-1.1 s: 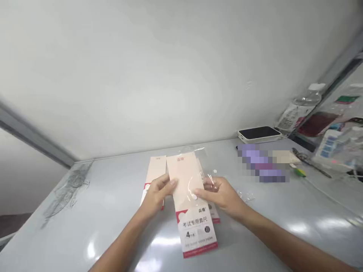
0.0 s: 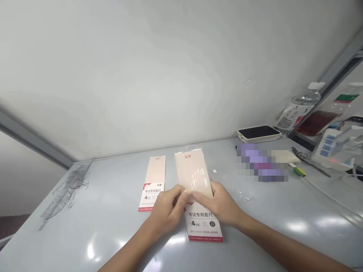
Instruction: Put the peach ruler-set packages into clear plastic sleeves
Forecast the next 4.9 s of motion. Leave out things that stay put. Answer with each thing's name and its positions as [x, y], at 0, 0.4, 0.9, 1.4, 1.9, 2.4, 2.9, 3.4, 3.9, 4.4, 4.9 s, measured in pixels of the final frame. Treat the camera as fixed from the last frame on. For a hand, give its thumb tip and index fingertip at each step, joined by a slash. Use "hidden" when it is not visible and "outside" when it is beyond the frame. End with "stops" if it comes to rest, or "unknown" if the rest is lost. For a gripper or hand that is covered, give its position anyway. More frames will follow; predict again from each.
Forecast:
peach ruler-set package: [153, 183] [153, 183] [153, 183] [153, 183] [160, 180] [161, 182] [161, 185] [162, 171] [173, 166] [198, 178] [192, 174]
clear plastic sleeve with snap button: [233, 186] [233, 186] [233, 186] [233, 186] [229, 188] [227, 187] [225, 181] [213, 169] [208, 175] [190, 162] [209, 179]
left hand: [186, 194]/[184, 206] [191, 194]/[191, 195] [190, 194]/[186, 209] [175, 183]/[168, 176] [171, 188]/[171, 175] [171, 188]/[156, 175] [170, 193]/[151, 188] [162, 175]/[158, 175] [172, 179]/[171, 172] [187, 196]/[191, 188] [181, 190]/[183, 187]
right hand: [193, 193]/[191, 194] [197, 189]/[188, 192] [194, 193]/[193, 207] [197, 186]/[200, 186] [213, 176]/[219, 170] [215, 178]/[225, 172] [215, 167]/[218, 171] [211, 166]/[209, 164] [202, 175]/[198, 173] [198, 189]/[192, 192] [201, 178]/[193, 179]

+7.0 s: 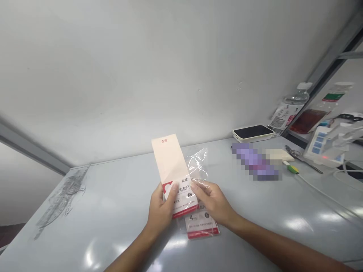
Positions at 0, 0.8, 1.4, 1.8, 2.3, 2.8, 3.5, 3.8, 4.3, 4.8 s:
peach ruler-set package: [175, 176] [180, 180] [180, 198] [183, 203] [184, 209] [185, 216] [184, 223] [183, 229] [181, 232] [180, 232]
clear plastic sleeve with snap button: [193, 187] [200, 178] [197, 189] [197, 193] [200, 199] [203, 205] [204, 211] [203, 217] [202, 220] [201, 220]
left hand: [178, 185]/[179, 183] [186, 193]/[193, 194] [173, 183]/[179, 178] [178, 186]/[187, 187] [180, 190]/[189, 193] [181, 192]/[190, 194] [175, 185]/[182, 184] [178, 190]/[186, 188] [180, 194]/[187, 186] [181, 194]/[188, 189]
right hand: [192, 184]/[181, 182] [197, 178]/[189, 176] [192, 190]/[184, 191] [192, 190]/[187, 195] [194, 184]/[188, 191] [195, 180]/[192, 193] [193, 182]/[183, 185] [193, 183]/[186, 181] [192, 183]/[188, 186] [194, 184]/[187, 186]

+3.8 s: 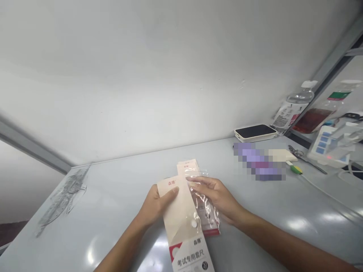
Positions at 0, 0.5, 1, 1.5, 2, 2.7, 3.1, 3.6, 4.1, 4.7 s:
peach ruler-set package: [183, 230] [182, 233] [181, 233] [181, 231] [184, 231] [180, 214] [186, 217] [187, 204] [191, 198] [196, 199]
clear plastic sleeve with snap button: [204, 218] [203, 221] [202, 221] [201, 220] [201, 220] [197, 207] [194, 210] [198, 205] [198, 195] [196, 197]
left hand: [179, 190]/[187, 188] [180, 194]/[187, 187] [181, 194]/[188, 190] [183, 191]/[188, 188] [183, 190]/[185, 188] [184, 189]/[186, 193] [180, 185]/[187, 182] [176, 184]/[171, 198] [177, 188]/[167, 203] [180, 191]/[175, 201]
right hand: [194, 184]/[187, 181] [193, 183]/[189, 186] [195, 184]/[188, 186] [194, 186]/[191, 194] [193, 187]/[187, 191] [191, 190]/[187, 188] [190, 192]/[182, 190] [194, 187]/[185, 179] [194, 187]/[187, 189] [191, 191]/[189, 198]

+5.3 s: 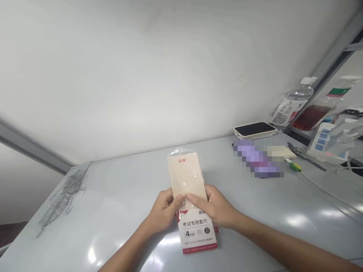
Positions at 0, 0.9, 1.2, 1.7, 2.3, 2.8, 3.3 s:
clear plastic sleeve with snap button: [192, 199] [192, 204] [194, 197] [198, 201] stops
left hand: [184, 195]/[187, 204] [186, 196]/[190, 209] [187, 192]/[183, 205] [179, 189]/[168, 202] [182, 198]/[175, 209] [187, 198]/[181, 208] [189, 201]/[183, 210]
right hand: [188, 197]/[185, 200] [191, 196]/[188, 204] [192, 187]/[189, 192] [198, 185]/[199, 182] [194, 204]/[199, 213] [197, 208]/[205, 216] [200, 215]/[208, 221]

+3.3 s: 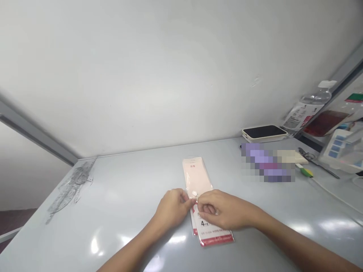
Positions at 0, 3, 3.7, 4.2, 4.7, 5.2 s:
peach ruler-set package: hidden [190, 174] [190, 174] [190, 174] [201, 196] [195, 188]
peach ruler-set package: [204, 202] [200, 199] [204, 188] [166, 185] [166, 181] [166, 181]
clear plastic sleeve with snap button: hidden hidden hidden [198, 194] [197, 194] [193, 187]
clear plastic sleeve with snap button: [204, 201] [201, 198] [210, 187] [231, 183] [235, 180] [235, 180]
right hand: [205, 213]/[214, 219] [196, 194]/[192, 205] [202, 180]/[197, 183] [219, 166]/[224, 160] [207, 173]/[206, 170] [199, 181]/[203, 179]

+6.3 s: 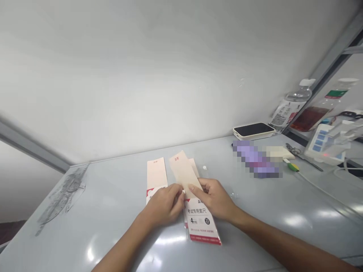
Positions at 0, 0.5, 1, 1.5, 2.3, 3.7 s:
peach ruler-set package: [194, 196] [195, 200] [193, 199] [193, 200] [188, 203] [200, 209]
clear plastic sleeve with snap button: [194, 195] [194, 199] [194, 198] [195, 199] [190, 202] [193, 191]
left hand: [182, 194]/[181, 203] [183, 199]/[182, 206] [183, 198]/[183, 207] [183, 200]/[183, 212] [184, 193]/[179, 209] [188, 194]/[188, 202]
right hand: [191, 186]/[193, 196] [190, 188]/[195, 200] [191, 186]/[196, 198] [191, 188]/[200, 201] [189, 194]/[200, 206] unknown

